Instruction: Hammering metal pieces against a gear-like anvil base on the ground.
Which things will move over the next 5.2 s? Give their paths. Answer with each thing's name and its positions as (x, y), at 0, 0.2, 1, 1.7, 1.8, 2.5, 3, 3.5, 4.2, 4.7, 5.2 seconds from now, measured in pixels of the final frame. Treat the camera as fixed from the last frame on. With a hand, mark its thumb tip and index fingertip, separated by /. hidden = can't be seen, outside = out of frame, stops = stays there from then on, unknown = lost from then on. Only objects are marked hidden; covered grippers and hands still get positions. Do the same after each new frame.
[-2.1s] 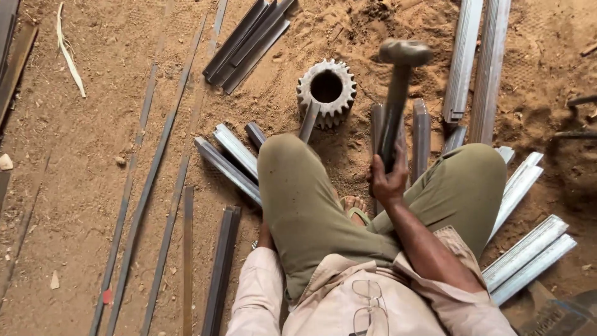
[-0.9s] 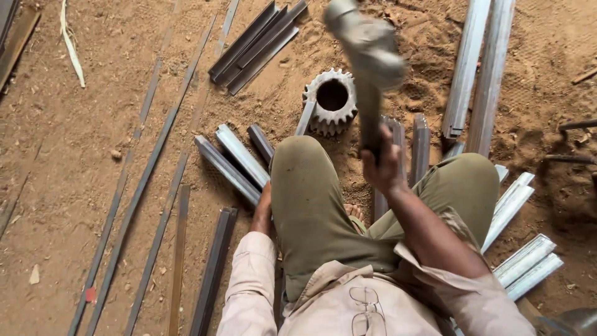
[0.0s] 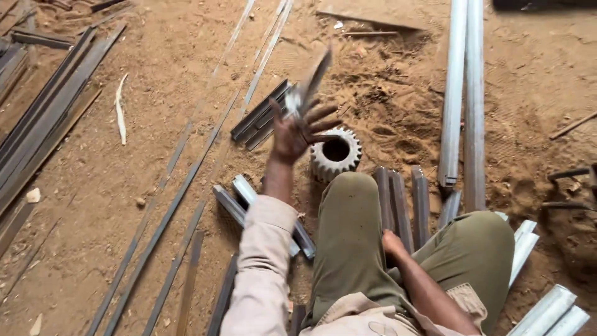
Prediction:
hammer: hidden hidden (352, 150) (365, 160) (366, 145) (357, 149) (336, 150) (366, 180) (355, 210) stops
short steel angle piece: (310, 84) (316, 96) (330, 164) (331, 169) (330, 158) (323, 165) (316, 154) (324, 139) (324, 156) (326, 158) (333, 146)
left hand: (266, 101)/(307, 97) (318, 125)/(310, 128) (301, 203)/(295, 202) (276, 205)/(269, 201) (275, 209)/(269, 204) (275, 214)/(268, 207) (313, 179)/(303, 175) (321, 161)/(313, 157) (325, 188)/(325, 171) (331, 185)/(335, 183) (331, 146)/(341, 154)
right hand: (373, 241)/(380, 233) (371, 241)/(382, 233) (358, 194)/(368, 178) (364, 201)/(377, 181) (365, 195)/(381, 173) (363, 190)/(371, 170) (351, 182)/(358, 166) (363, 209)/(380, 191) (351, 239)/(365, 227) (350, 239)/(363, 231) (350, 237)/(362, 233)

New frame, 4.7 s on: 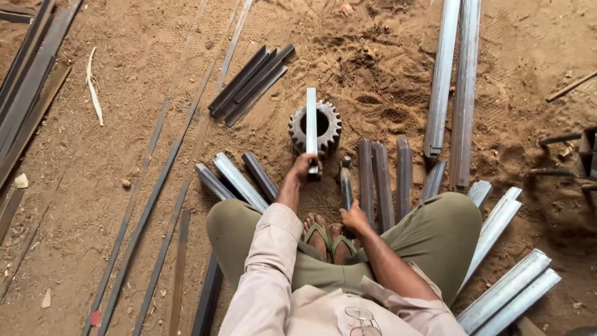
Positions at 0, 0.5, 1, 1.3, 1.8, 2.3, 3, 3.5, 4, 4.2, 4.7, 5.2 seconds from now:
hammer: (346, 184) (346, 185) (373, 146) (344, 147) (335, 123) (370, 170) (360, 167) (360, 169) (344, 161) (346, 159) (341, 151) (343, 152)
short steel angle piece: (312, 129) (318, 116) (321, 130) (323, 129) (316, 140) (314, 84) (276, 187) (275, 189) (270, 184) stops
short steel angle piece: (257, 96) (257, 96) (257, 96) (257, 96) (257, 96) (257, 96) (257, 96) (257, 96) (257, 96) (257, 96) (248, 43) (266, 27)
left hand: (319, 157)/(324, 154) (316, 115)/(328, 124) (328, 165)/(318, 170) (328, 166)/(323, 172) (327, 178)/(318, 182) (329, 127)/(317, 127) (295, 206)/(281, 207) (295, 212)/(289, 222) (277, 181)/(271, 185) (249, 138)/(241, 126) (254, 125)/(250, 121) (285, 99)/(294, 107)
right hand: (341, 210)/(355, 202) (342, 209)/(354, 205) (359, 189)/(360, 188) (350, 179)/(355, 179) (344, 155)/(353, 162) (373, 189)/(381, 182) (375, 173)/(391, 163) (371, 165)/(386, 159) (348, 163)/(360, 155) (360, 159)/(363, 159) (355, 156)/(361, 154) (355, 158)/(360, 155)

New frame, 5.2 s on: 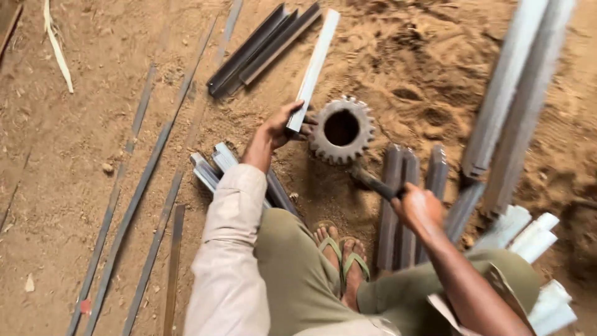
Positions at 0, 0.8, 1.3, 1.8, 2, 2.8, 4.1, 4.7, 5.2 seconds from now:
hammer: (377, 185) (359, 188) (428, 230) (407, 246) (388, 242) (411, 230) (378, 248) (402, 259) (399, 252)
short steel angle piece: (313, 71) (322, 161) (325, 214) (334, 224) (333, 228) (322, 235) (317, 213) (339, 239) (338, 247)
left hand: (302, 100)/(314, 109) (323, 188)/(305, 188) (327, 231)/(314, 232) (336, 238)/(321, 240) (335, 239)/(326, 244) (314, 234)/(328, 255) (340, 212)/(333, 203) (328, 227)/(338, 241) (326, 241)/(336, 259)
right hand: (393, 199)/(399, 193) (358, 209)/(359, 212) (391, 304)/(387, 273) (397, 305)/(390, 296) (379, 300)/(375, 283) (383, 310)/(376, 274) (372, 263)/(374, 269) (390, 323)/(386, 305) (398, 330)/(402, 298)

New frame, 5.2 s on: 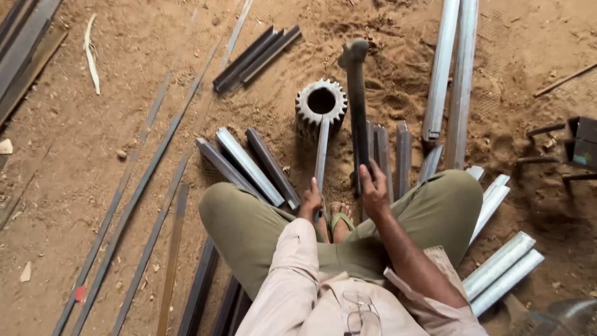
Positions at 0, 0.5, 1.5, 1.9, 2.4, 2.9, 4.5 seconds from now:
hammer: (356, 103) (363, 118) (359, 147) (349, 171) (344, 169) (353, 160) (342, 160)
short steel angle piece: (321, 159) (314, 167) (294, 145) (273, 168) (272, 167) (275, 168) (259, 163)
left hand: (313, 177)/(322, 200) (304, 180)/(318, 197) (309, 170)/(303, 179) (283, 172)/(299, 175) (294, 179)/(297, 193) (288, 183)/(283, 201) (272, 160)/(258, 154)
right hand: (365, 167)/(368, 160) (367, 173)/(360, 172) (359, 185)/(359, 191) (350, 190)/(353, 197) (345, 193)/(349, 199) (367, 157)/(370, 156) (356, 167)/(359, 160)

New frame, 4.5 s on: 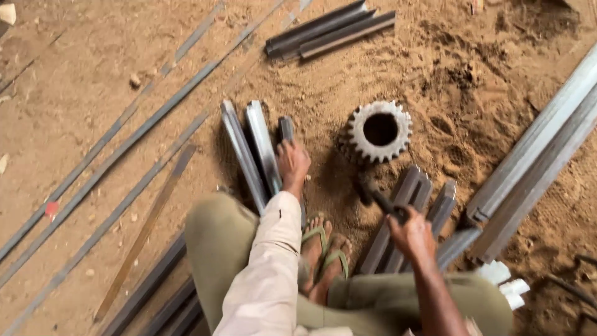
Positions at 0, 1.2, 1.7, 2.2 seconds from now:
short dark steel angle piece: (315, 23) (343, 18) (344, 2) (320, 35)
left hand: (303, 152)/(291, 138) (332, 68)/(308, 51) (343, 42)/(313, 37) (307, 62)/(298, 61)

